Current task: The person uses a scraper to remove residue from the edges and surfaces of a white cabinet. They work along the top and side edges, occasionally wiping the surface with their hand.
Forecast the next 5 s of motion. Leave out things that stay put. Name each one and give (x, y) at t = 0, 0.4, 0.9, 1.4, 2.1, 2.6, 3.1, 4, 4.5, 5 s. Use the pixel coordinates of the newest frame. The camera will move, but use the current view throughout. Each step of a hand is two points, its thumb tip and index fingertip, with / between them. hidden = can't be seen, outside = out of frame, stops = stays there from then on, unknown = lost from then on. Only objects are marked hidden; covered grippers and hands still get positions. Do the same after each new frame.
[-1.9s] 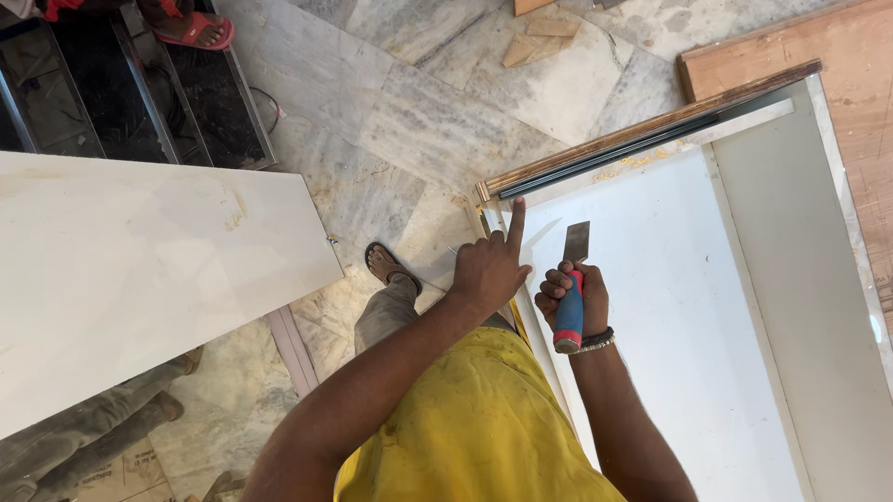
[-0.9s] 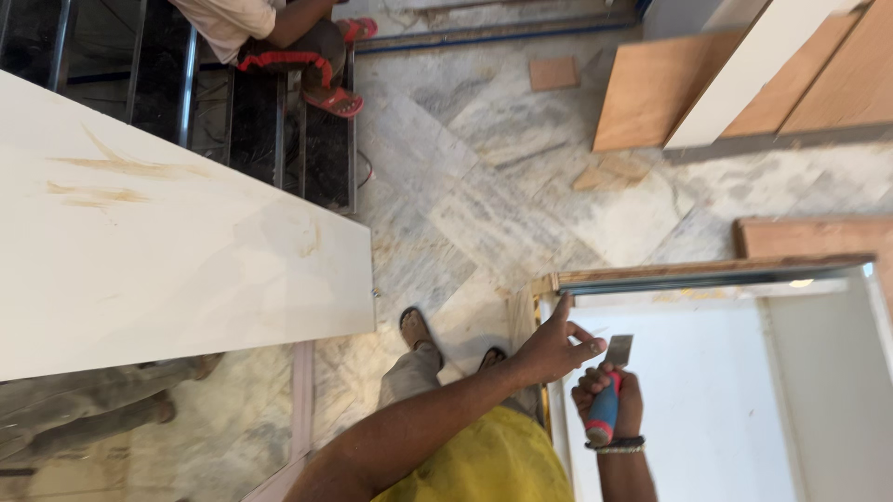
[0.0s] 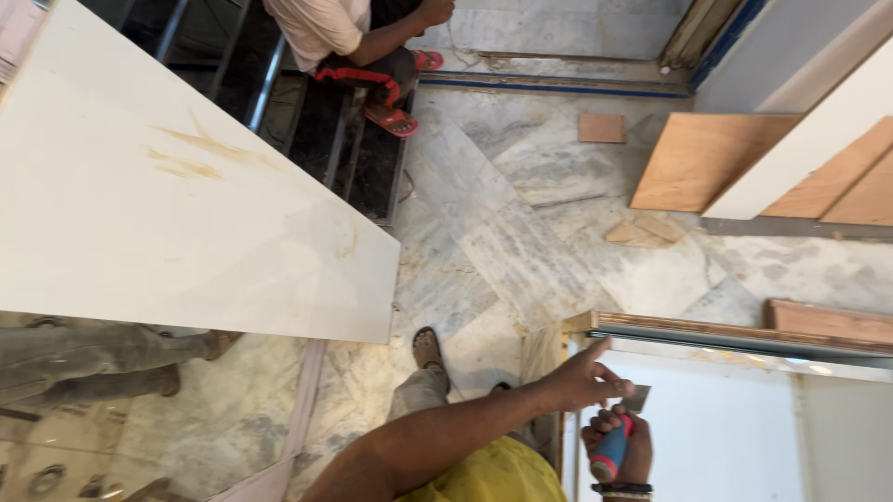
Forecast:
scraper with blue and pink handle: (619, 425) (617, 418) (612, 432) (600, 405) (633, 430) (659, 387) (659, 388) (642, 371) (647, 367) (648, 377)
left hand: (630, 388)/(603, 339) (641, 389)/(635, 351) (624, 305)/(615, 282) (631, 340)/(609, 294) (638, 367)/(618, 319) (639, 374)/(617, 326) (657, 357)/(601, 330) (654, 348)/(608, 322) (654, 342)/(609, 318) (659, 348)/(615, 324)
right hand: (629, 412)/(621, 414) (633, 402)/(614, 399) (597, 432)/(602, 413) (590, 414)/(602, 387) (668, 455)/(657, 448) (707, 387)/(704, 383) (746, 403)/(711, 407) (726, 403)/(688, 398) (737, 402)/(696, 394) (724, 408)/(682, 398)

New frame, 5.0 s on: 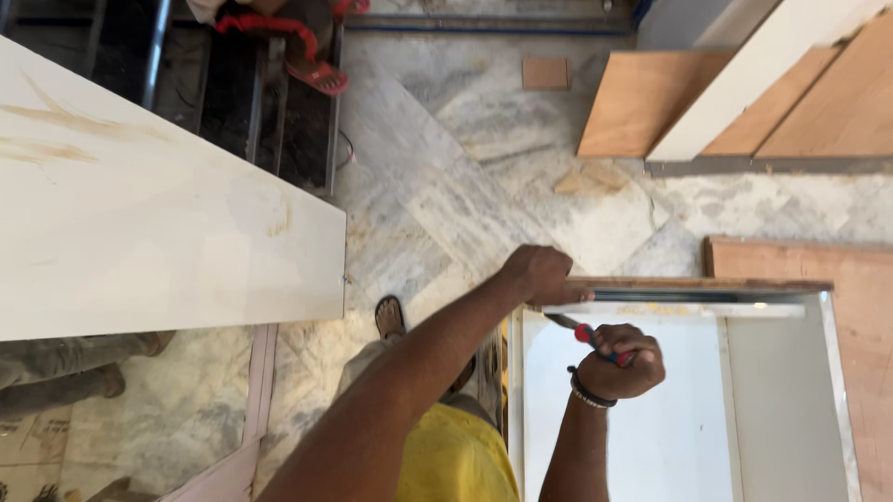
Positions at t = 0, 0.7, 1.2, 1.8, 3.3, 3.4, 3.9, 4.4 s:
scraper with blue and pink handle: (585, 333) (586, 404) (522, 412) (607, 348) (586, 403) (586, 415) (526, 350) (516, 326)
left hand: (593, 301)/(551, 281) (610, 294)/(600, 256) (558, 381)/(542, 411) (609, 359)/(614, 344) (575, 259)/(574, 216) (574, 257)/(573, 213) (567, 263)/(568, 222) (562, 265)/(566, 225)
right hand: (655, 356)/(617, 350) (584, 384)/(576, 407) (484, 417)/(492, 414) (605, 374)/(628, 366) (583, 441)/(593, 417) (585, 453)/(594, 428) (525, 386)/(530, 360) (516, 360)/(520, 335)

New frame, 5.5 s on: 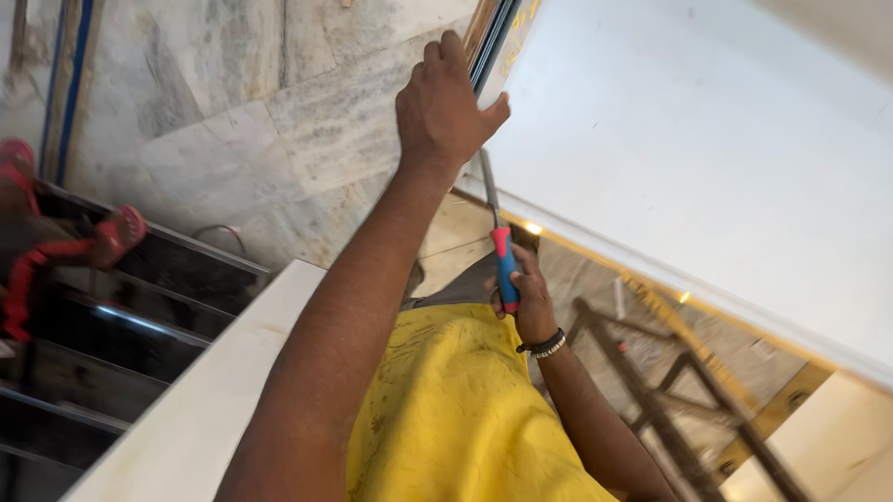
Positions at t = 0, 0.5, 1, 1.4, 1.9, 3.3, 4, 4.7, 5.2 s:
scraper with blue and pink handle: (500, 234) (473, 239) (486, 236) (492, 227) (512, 210) (535, 165) (576, 138) (588, 138) (580, 137)
left hand: (502, 101)/(452, 47) (502, 76)/(460, 29) (500, 73)/(437, 6) (490, 74)/(434, 16) (508, 63)/outside (531, 74)/(484, 24) (537, 75)/(494, 21) (559, 85)/(515, 40) (555, 82)/(510, 35)
right hand: (515, 270)/(507, 240) (487, 276)/(483, 240) (502, 268)/(495, 233) (504, 264)/(501, 232) (537, 244)/(518, 216) (563, 177)/(531, 178) (604, 135)/(593, 144) (620, 143)/(598, 160) (616, 133)/(597, 150)

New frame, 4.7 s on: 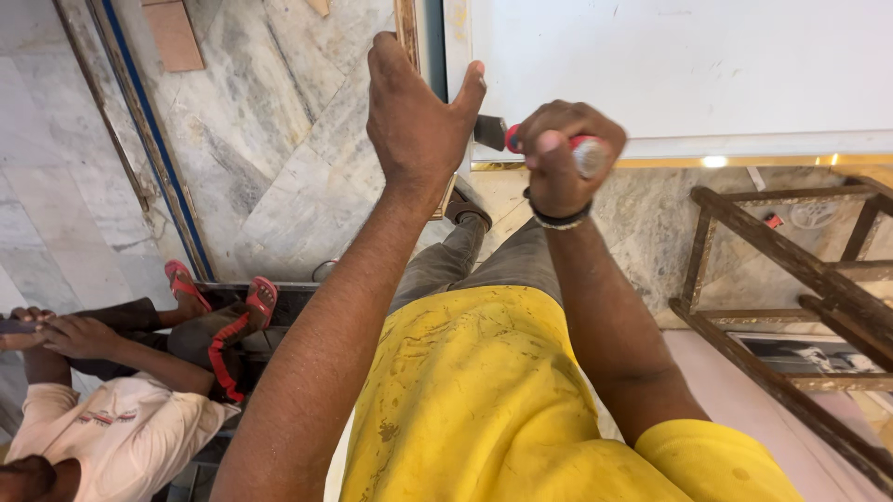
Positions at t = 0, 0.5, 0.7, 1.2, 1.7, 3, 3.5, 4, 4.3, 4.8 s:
scraper with blue and pink handle: (516, 138) (506, 140) (499, 138) (496, 137) (477, 117) (564, 106) (506, 175) (497, 173) stops
left hand: (478, 70)/(403, 47) (474, 67)/(396, 43) (467, 69)/(389, 42) (451, 68)/(371, 40) (431, 30)/(340, 2) (330, 33)/(303, 36) (316, 57)/(306, 102) (344, 65)/(313, 110) (344, 63)/(315, 107) (346, 72)/(310, 104)
right hand: (552, 133)/(543, 153) (542, 124)/(539, 142) (542, 120)/(538, 141) (551, 138)/(544, 151) (582, 70)/(556, 66) (646, 69)/(630, 56) (561, 186)/(527, 160) (534, 184)/(511, 161) (533, 195)/(516, 164) (529, 181)/(509, 164)

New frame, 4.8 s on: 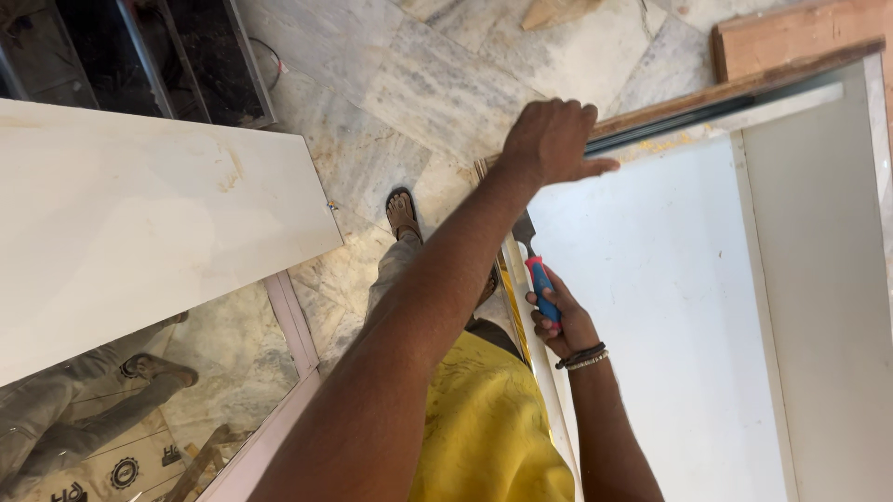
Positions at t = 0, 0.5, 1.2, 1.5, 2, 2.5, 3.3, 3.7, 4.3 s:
left hand: (618, 170)/(573, 125) (621, 169)/(579, 124) (599, 170)/(554, 123) (599, 176)/(555, 131) (598, 173)/(551, 128) (599, 178)/(553, 134) stops
right hand: (549, 289)/(541, 265) (534, 292)/(539, 264) (536, 291)/(531, 263) (533, 291)/(529, 262) (531, 302)/(532, 272) (532, 290)/(531, 263) (543, 291)/(539, 263) (550, 294)/(539, 268) (539, 297)/(536, 275)

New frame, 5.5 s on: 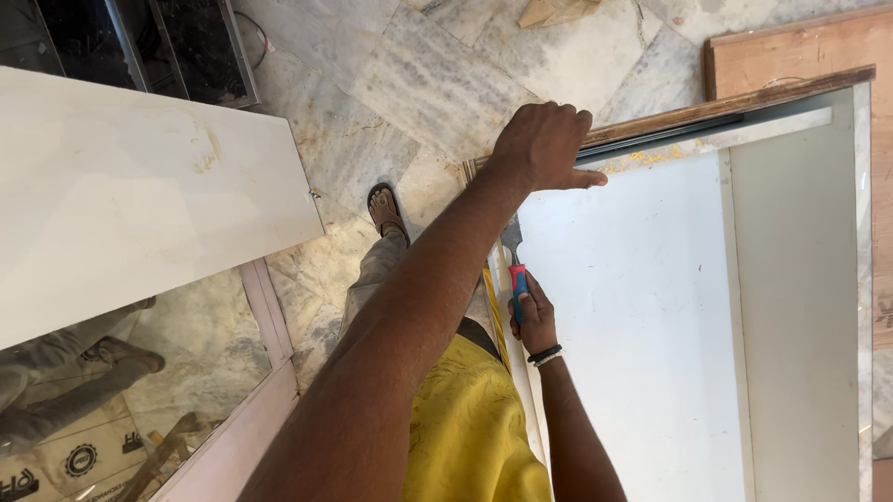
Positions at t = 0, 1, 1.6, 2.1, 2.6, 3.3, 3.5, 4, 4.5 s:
scraper with blue and pink handle: (516, 269) (532, 276) (528, 271) (521, 265) (517, 267) (527, 274) (531, 275) (537, 273) (545, 271)
right hand: (523, 292)/(522, 269) (540, 298)/(543, 274) (536, 293)/(536, 270) (534, 289)/(526, 269) (531, 293)/(521, 272) (535, 297)/(532, 274) (536, 300)/(538, 275) (542, 299)/(542, 274) (554, 296)/(555, 271)

